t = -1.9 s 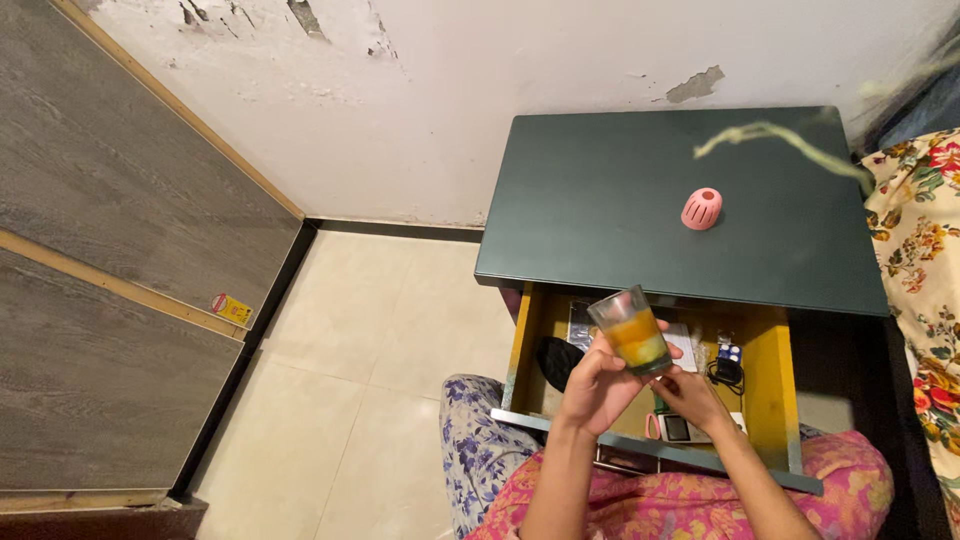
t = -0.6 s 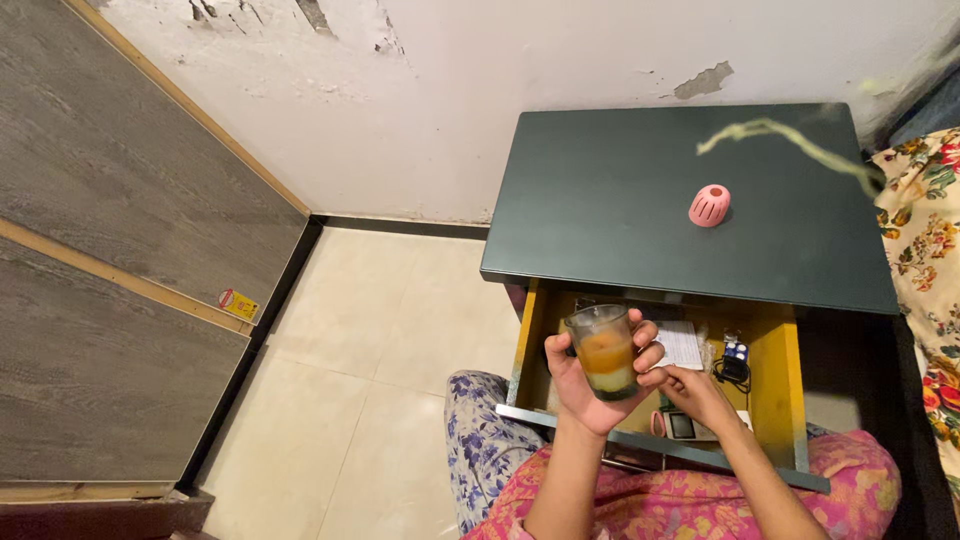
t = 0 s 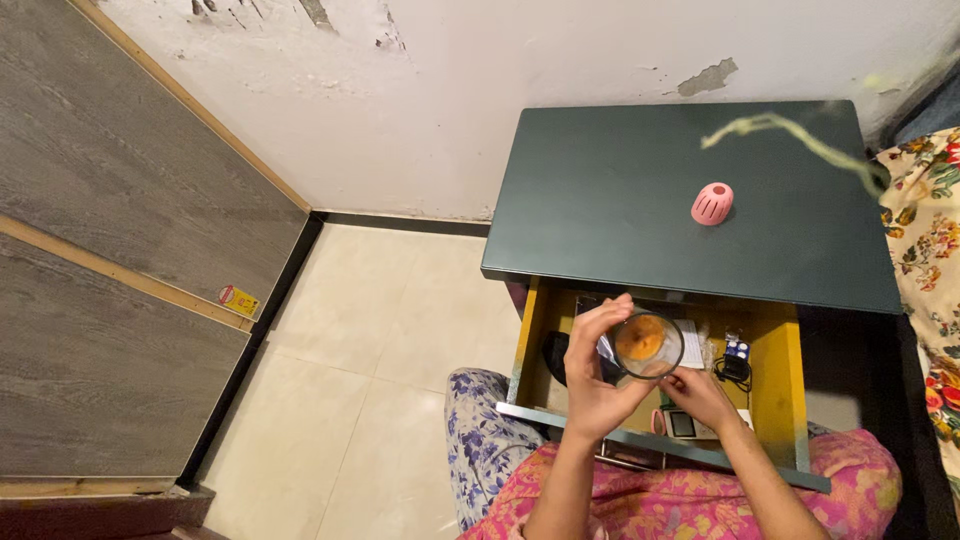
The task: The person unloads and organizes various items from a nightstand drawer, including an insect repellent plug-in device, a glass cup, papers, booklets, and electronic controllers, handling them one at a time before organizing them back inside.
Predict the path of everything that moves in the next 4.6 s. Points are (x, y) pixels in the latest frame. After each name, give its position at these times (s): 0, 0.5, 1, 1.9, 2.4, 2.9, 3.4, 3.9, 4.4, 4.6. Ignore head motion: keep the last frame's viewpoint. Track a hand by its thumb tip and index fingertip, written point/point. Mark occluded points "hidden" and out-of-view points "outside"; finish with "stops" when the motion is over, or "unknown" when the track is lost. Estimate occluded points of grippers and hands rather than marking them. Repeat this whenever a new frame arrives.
glass cup with layered candle: (642, 343) (631, 346) (635, 330) (654, 218) (654, 219) (643, 226) (645, 225) (646, 226) (651, 225) (655, 223)
pink slotted egg-shaped holder: (713, 204) (713, 204) (713, 204) (713, 204) (671, 174) (651, 201) (653, 200) (653, 199) (749, 190) (731, 226)
left hand: (668, 371)/(625, 312) (665, 375)/(612, 315) (667, 363)/(617, 302) (671, 234)/(641, 206) (675, 238)/(645, 209) (667, 236)/(647, 209) (677, 241)/(646, 204) (666, 237)/(646, 206) (676, 247)/(643, 200) (675, 246)/(639, 195)
right hand: (661, 383)/(660, 375) (660, 385)/(660, 378) (657, 379)/(655, 370) (699, 252)/(716, 240) (675, 191)/(687, 151) (654, 222)/(663, 171) (663, 216)/(685, 166) (658, 219)/(681, 176) (759, 198)/(762, 192) (726, 226)/(768, 202)

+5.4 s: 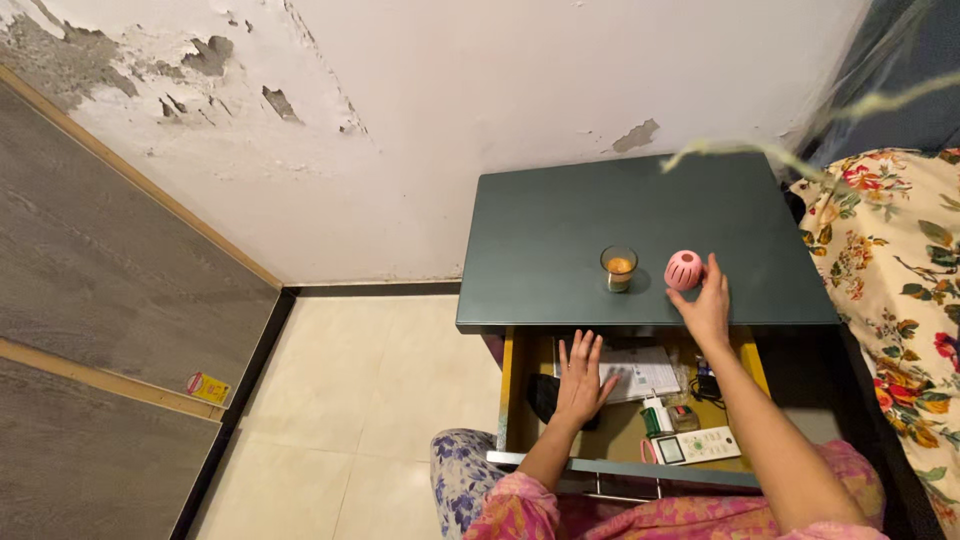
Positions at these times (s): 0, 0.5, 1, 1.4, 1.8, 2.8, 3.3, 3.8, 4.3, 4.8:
green and white repellent plug-in: (655, 417) (655, 417) (655, 417) (627, 421) (623, 388) (619, 390) (607, 392) stops
clear repellent refill bottle with red-green label: (682, 417) (682, 417) (667, 415) (655, 413) (649, 396) (648, 408) (629, 411) (627, 415) stops
left hand: (616, 377)/(597, 338) (576, 376)/(556, 348) (591, 384)/(587, 363) (594, 402)/(589, 381) (615, 413)/(611, 382) (603, 393)/(610, 391) (603, 384)/(598, 398) (604, 385)/(598, 398) (602, 385)/(594, 402) (602, 386)/(594, 406)
right hand: (668, 292)/(714, 253) (717, 330)/(711, 323) (682, 429)/(656, 395) (645, 427)/(644, 381) (660, 388)/(644, 395) (653, 396)/(635, 413) (644, 418)/(627, 419) (641, 426)/(624, 417) (641, 427)/(624, 423) (644, 430)/(626, 428)

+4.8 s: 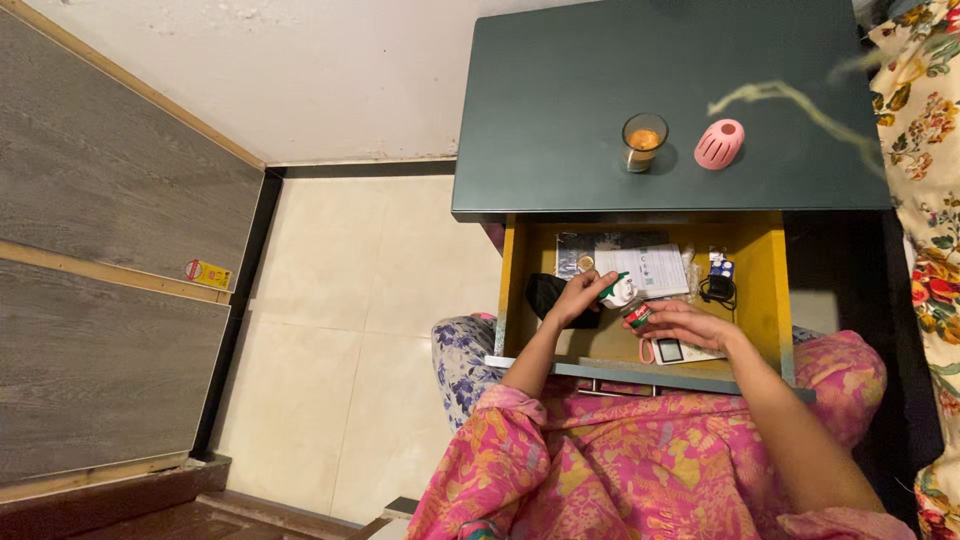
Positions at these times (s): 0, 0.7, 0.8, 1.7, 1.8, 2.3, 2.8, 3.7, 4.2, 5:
green and white repellent plug-in: (618, 291) (640, 220) (639, 208) (653, 174) (647, 176) (659, 178) (663, 176) (591, 206) (572, 214) (671, 233)
clear repellent refill bottle with red-green label: (636, 315) (642, 261) (640, 253) (655, 229) (656, 231) (657, 237) (656, 234) (635, 237) (617, 250) (631, 276)
left hand: (612, 276)/(601, 294) (626, 269)/(631, 237) (622, 260)/(634, 230) (642, 251)/(633, 209) (642, 253)/(631, 209) (652, 260)/(633, 212) (644, 257)/(634, 208) (611, 246)/(625, 211) (586, 252)/(614, 204) (657, 281)/(644, 241)
right hand: (651, 318)/(632, 316) (646, 279)/(639, 254) (643, 275)/(639, 241) (654, 253)/(654, 214) (659, 253)/(652, 218) (659, 256)/(649, 218) (664, 258)/(652, 213) (627, 271)/(655, 215) (611, 284)/(635, 236) (652, 270)/(721, 191)

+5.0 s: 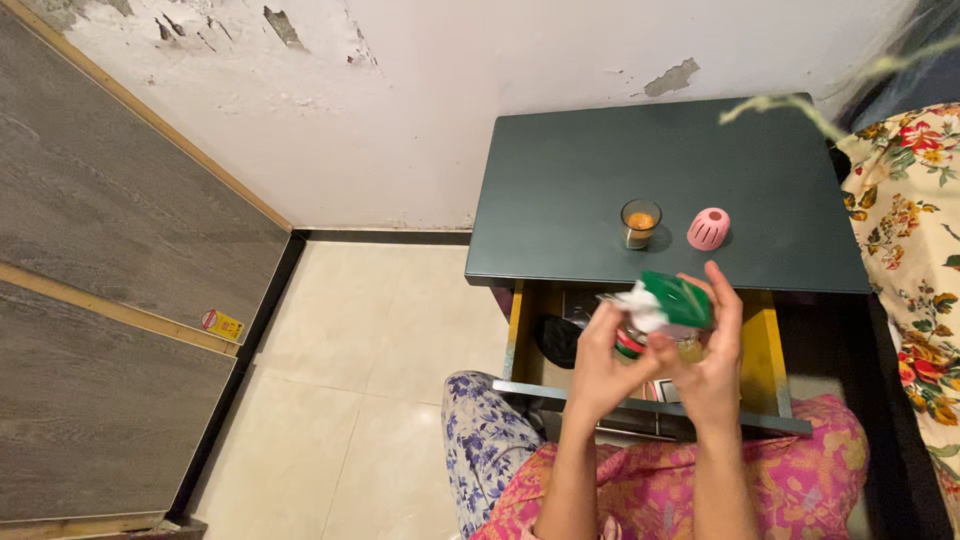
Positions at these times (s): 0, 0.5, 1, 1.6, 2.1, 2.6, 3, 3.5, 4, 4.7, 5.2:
green and white repellent plug-in: (667, 303) (695, 318) (689, 328) (705, 322) (709, 363) (692, 315) (694, 317) (734, 312) (746, 300) (749, 293) (754, 296)
clear repellent refill bottle with red-green label: (633, 339) (655, 344) (653, 362) (660, 352) (667, 390) (652, 353) (656, 353) (676, 371) (669, 368) (657, 343) (663, 332)
left hand: (656, 346)/(644, 310) (673, 352)/(650, 320) (672, 388)/(681, 385) (687, 373)/(668, 333) (674, 423)/(687, 412) (686, 379)/(673, 364) (683, 377)/(659, 354) (695, 415)/(686, 406) (700, 406)/(691, 376) (692, 363)/(664, 330) (682, 356)/(660, 303)
right hand: (651, 332)/(709, 270) (662, 329)/(698, 286) (704, 360)/(699, 287) (665, 335)/(709, 275) (712, 401)/(672, 295) (729, 340)/(699, 281) (729, 363)/(716, 279) (825, 363)/(760, 270) (841, 356)/(766, 273) (850, 325)/(741, 288) (858, 341)/(739, 288)

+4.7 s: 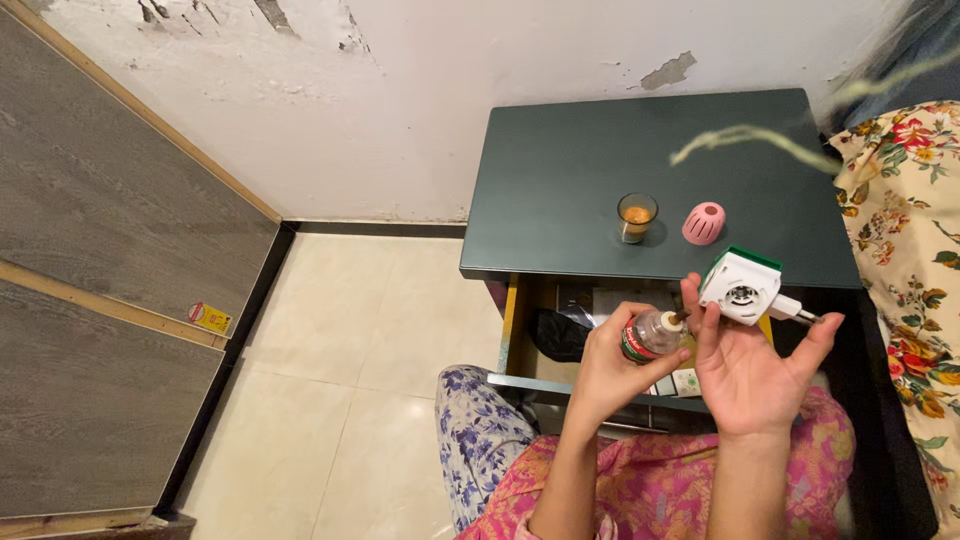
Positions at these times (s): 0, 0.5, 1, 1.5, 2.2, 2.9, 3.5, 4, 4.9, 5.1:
green and white repellent plug-in: (742, 287) (747, 289) (800, 323) (793, 323) (815, 324) (797, 315) (759, 300) (754, 294) (733, 301) (732, 304)
clear repellent refill bottle with red-green label: (651, 336) (657, 324) (656, 323) (655, 324) (659, 323) (652, 326) (671, 333) (686, 336) (674, 326) (673, 325)
left hand: (685, 356)/(658, 323) (676, 348)/(655, 296) (675, 343)/(645, 292) (675, 346)/(644, 295) (675, 349)/(653, 294) (675, 351)/(645, 298) (691, 361)/(661, 302) (698, 358)/(673, 305) (696, 351)/(662, 294) (696, 350)/(666, 297)
right hand: (841, 318)/(734, 281) (849, 333)/(733, 281) (895, 424)/(815, 308) (885, 418)/(802, 305) (895, 424)/(835, 301) (884, 405)/(821, 290) (846, 366)/(782, 282) (850, 353)/(751, 273) (776, 358)/(752, 277) (783, 346)/(753, 282)

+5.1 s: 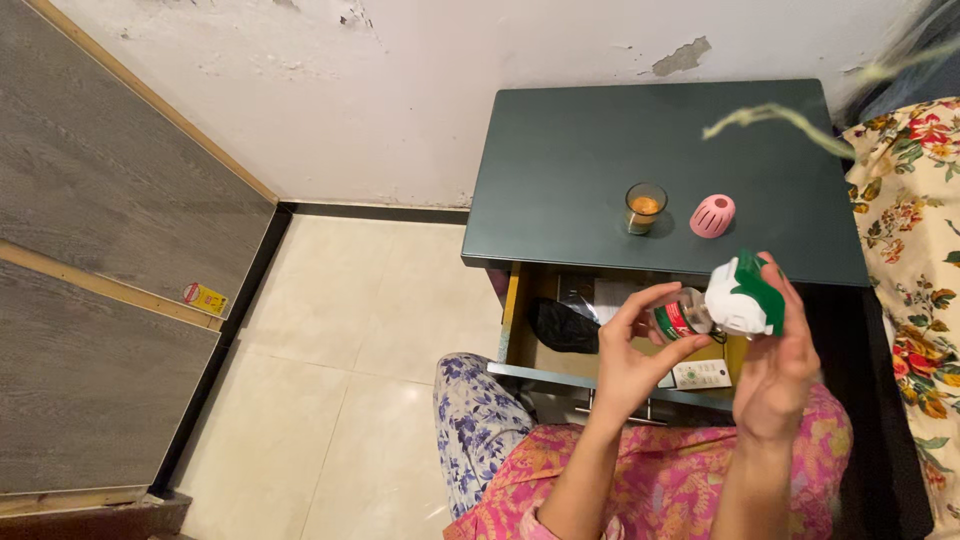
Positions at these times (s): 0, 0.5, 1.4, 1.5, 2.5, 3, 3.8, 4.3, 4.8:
green and white repellent plug-in: (746, 295) (746, 303) (695, 272) (708, 276) (686, 266) (684, 268) (714, 303) (716, 301) (698, 307)
clear repellent refill bottle with red-green label: (682, 315) (691, 317) (665, 305) (672, 307) (671, 312) (671, 314) (681, 345) (682, 338) (673, 345)
left hand: (705, 342)/(676, 286) (715, 343)/(685, 291) (677, 318)/(664, 283) (683, 322)/(668, 286) (641, 299)/(693, 306) (650, 308)/(673, 309) (661, 335)/(693, 342) (701, 351)/(687, 330) (702, 348)/(699, 302)
right hand: (798, 339)/(768, 273) (793, 352)/(775, 283) (845, 355)/(795, 263) (816, 361)/(785, 269) (758, 314)/(748, 256) (793, 304)/(765, 262) (737, 319)/(717, 267) (725, 313)/(730, 280) (744, 310)/(700, 264)

